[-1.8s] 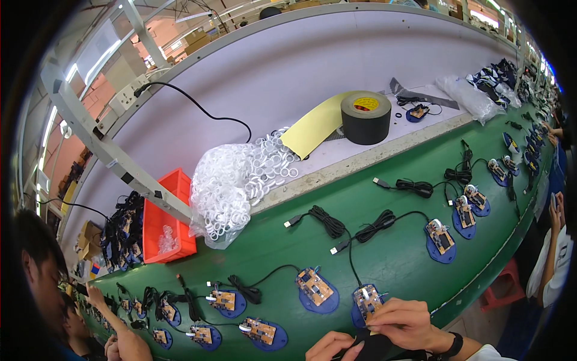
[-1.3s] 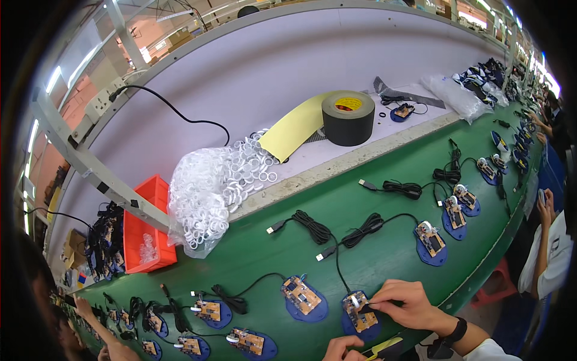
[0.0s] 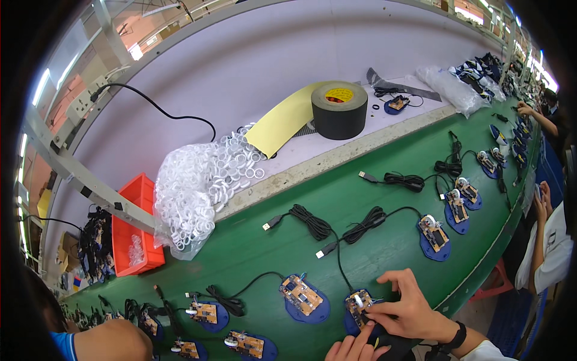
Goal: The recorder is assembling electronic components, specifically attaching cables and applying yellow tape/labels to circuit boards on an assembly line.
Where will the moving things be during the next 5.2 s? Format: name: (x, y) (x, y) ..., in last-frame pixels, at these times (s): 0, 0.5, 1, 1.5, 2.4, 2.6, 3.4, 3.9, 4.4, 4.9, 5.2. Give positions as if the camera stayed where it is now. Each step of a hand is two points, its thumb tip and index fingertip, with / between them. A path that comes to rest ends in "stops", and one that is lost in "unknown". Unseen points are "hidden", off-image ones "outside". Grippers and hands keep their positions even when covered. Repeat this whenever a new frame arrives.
black tape strip with yellow backing: (393, 347) (393, 349) (360, 331) (358, 337) (353, 348) (348, 352) outside outside (344, 354) (350, 356) (356, 352)
blue mouse base with circuit board and cable: (361, 310) (364, 308) (448, 229) stops
blue mouse base with circuit board and cable: (304, 298) (304, 298) (304, 298) (298, 309) (316, 312) (315, 312) (405, 271) stops
left hand: (384, 348)/(369, 344) (382, 347)/(367, 344) (346, 335)/(330, 331) (347, 349)/(332, 342) (335, 354)/(324, 351) (336, 359)/(328, 356) outside outside outside outside outside/(335, 356)
right hand: (374, 317)/(370, 300) (376, 314)/(371, 282) (358, 261)/(350, 239) (266, 201)/(261, 193) (333, 302)/(320, 292) (328, 303)/(313, 282) outside/(321, 360) (332, 355)/(328, 352) (386, 289)/(384, 282) (368, 323)/(367, 316) (365, 298)/(362, 294)

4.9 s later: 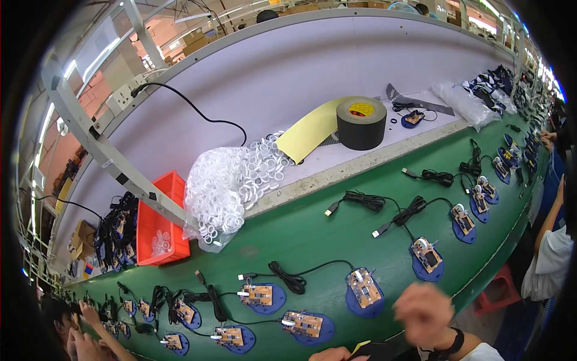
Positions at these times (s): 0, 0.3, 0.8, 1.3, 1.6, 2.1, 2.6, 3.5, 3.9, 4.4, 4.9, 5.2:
black tape strip with yellow backing: (371, 351) (379, 345) (392, 333) (396, 331) (397, 332) (397, 332) (369, 352) outside (334, 355) (365, 354) stops
blue mouse base with circuit board and cable: (364, 291) (364, 291) (366, 285) (370, 281) (369, 279) (369, 283) (398, 264) stops
blue mouse base with circuit board and cable: (307, 326) (307, 326) (307, 326) (307, 326) (307, 326) (307, 326) (325, 319) (327, 320) (327, 320) (328, 318) (329, 315) (330, 313)
left hand: (358, 356)/(341, 360) (365, 355)/(359, 350) (380, 337)/(373, 327) (385, 334)/(376, 325) (386, 334)/(376, 326) (385, 333)/(375, 323) (355, 359)/(344, 352) outside/(317, 357) (318, 353)/(314, 352) (352, 355)/(346, 350) (352, 353)/(341, 348) (355, 351)/(344, 347)
right hand: (394, 311)/(393, 303) (389, 290)/(387, 286) (380, 294)/(375, 290) (380, 299)/(375, 292) (375, 291)/(376, 259) (384, 299)/(377, 262) (363, 303)/(352, 283) outside/(327, 353) (348, 345)/(344, 346) (342, 322)/(334, 317) (345, 325)/(335, 321) (348, 325)/(336, 323)

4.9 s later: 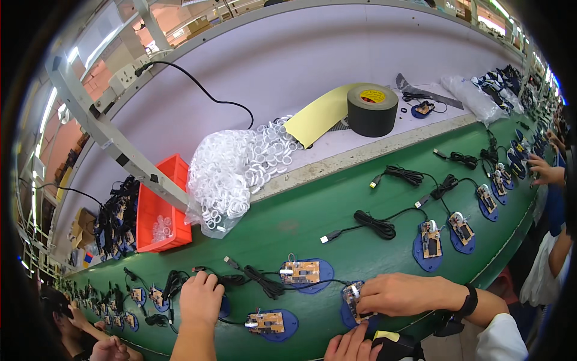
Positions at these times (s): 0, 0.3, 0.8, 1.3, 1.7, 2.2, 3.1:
black tape strip with yellow backing: (394, 345) (396, 343) (396, 341) (397, 342) (389, 345) (327, 339) (346, 334)
blue mouse base with circuit board and cable: (307, 273) (307, 273) (307, 273) (307, 273) (307, 273) (307, 273) (320, 275)
blue mouse base with circuit board and cable: (357, 303) (358, 301) (361, 299) (363, 299) (366, 303) (379, 314) (379, 314)
blue mouse base with circuit board and cable: (271, 323) (271, 323) (271, 323) (271, 323) (271, 323) (269, 322) (301, 314)
left hand: (378, 344)/(366, 339) (381, 342)/(369, 338) (382, 341)/(370, 337) (382, 341)/(371, 336) (370, 344)/(360, 337) (310, 341)/(299, 337) (329, 342)/(325, 334)
right hand: (371, 313)/(360, 310) (373, 313)/(361, 312) (371, 306)/(367, 266) (379, 305)/(375, 269) (374, 318)/(362, 292) (350, 300)/(352, 278) (337, 290)/(332, 262)

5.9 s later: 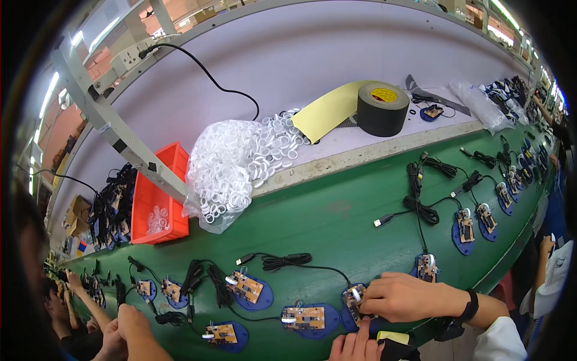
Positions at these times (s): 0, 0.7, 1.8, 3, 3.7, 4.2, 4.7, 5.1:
black tape strip with yellow backing: (396, 345) (398, 342) (358, 343) (382, 350) (379, 353) (383, 351) (387, 348) (386, 347)
blue mouse base with circuit board and cable: (356, 305) (365, 300) (389, 271) (413, 262) stops
blue mouse base with circuit board and cable: (309, 319) (309, 319) (309, 319) (338, 311) (349, 310) (353, 309) (356, 306) (358, 306)
blue mouse base with circuit board and cable: (250, 290) (250, 290) (250, 290) (273, 280) (288, 266) stops
left hand: (381, 344)/(369, 343) (385, 339)/(373, 337) (335, 352)/(334, 346) (325, 311)/(319, 304) (368, 355)/(353, 350) (373, 352)/(358, 346) (373, 347)/(359, 343) (307, 311)/(292, 307)
right hand: (374, 318)/(362, 314) (373, 303)/(377, 264) (372, 302)/(369, 284) (331, 316)/(296, 294) (360, 325)/(353, 319) (367, 324)/(356, 318) (367, 323)/(358, 317) (366, 311)/(367, 284)

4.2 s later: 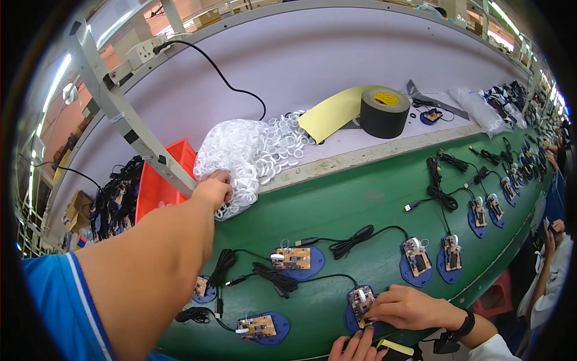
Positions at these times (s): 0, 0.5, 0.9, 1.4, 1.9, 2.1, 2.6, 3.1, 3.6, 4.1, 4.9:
black tape strip with yellow backing: (395, 350) (398, 347) (399, 345) (397, 344) (390, 344) (388, 342) (337, 333) (308, 351) (312, 359) (316, 353) (326, 346)
blue mouse base with circuit board and cable: (362, 308) (366, 305) (369, 303) (369, 302) (385, 303) stops
blue mouse base with circuit board and cable: (297, 260) (297, 260) (297, 260) (297, 260) (297, 260) (305, 260) (304, 259) (341, 301) stops
blue mouse base with circuit board and cable: (261, 328) (261, 328) (261, 328) (261, 328) (261, 328) (261, 328) (273, 323) (289, 320) stops
left hand: (384, 351)/(368, 346) (384, 346)/(370, 343) (317, 310)/(301, 306) (375, 338)/(361, 333) (376, 348)/(366, 339) (365, 343)/(354, 336) (317, 333)/(305, 330) (280, 357)/(277, 357) (298, 353)/(283, 344) (211, 296)/(205, 304) (318, 346)/(312, 347)
right hand: (378, 322)/(367, 316) (378, 321)/(369, 316) (376, 309)/(377, 280) (382, 310)/(379, 281) (300, 289)/(309, 275) (330, 269)/(339, 258) (309, 272)/(302, 251) outside/(309, 336) outside/(321, 352) (343, 359)/(340, 345) (367, 353)/(370, 343)

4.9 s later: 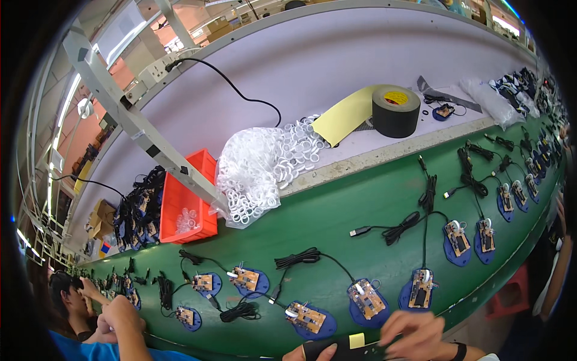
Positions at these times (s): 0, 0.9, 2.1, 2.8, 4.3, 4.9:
black tape strip with yellow backing: (343, 347) (390, 347) (401, 344) (378, 346) (363, 355) (366, 358)
blue mouse base with circuit board and cable: (368, 301) (363, 302) (371, 298) (377, 308) (393, 275) (393, 275)
blue mouse base with circuit board and cable: (309, 319) (309, 319) (309, 319) (309, 319) (321, 325) (326, 323)
left hand: (335, 347)/(329, 349) (385, 350)/(370, 339) (394, 344)/(379, 330) (374, 356)/(361, 355) (356, 360)/(333, 358) (364, 360)/(342, 352)
right hand: (383, 354)/(386, 344) (378, 310)/(367, 304) (381, 302)/(382, 278) (382, 316)/(370, 299) (342, 327)/(334, 323) (344, 331)/(338, 326)

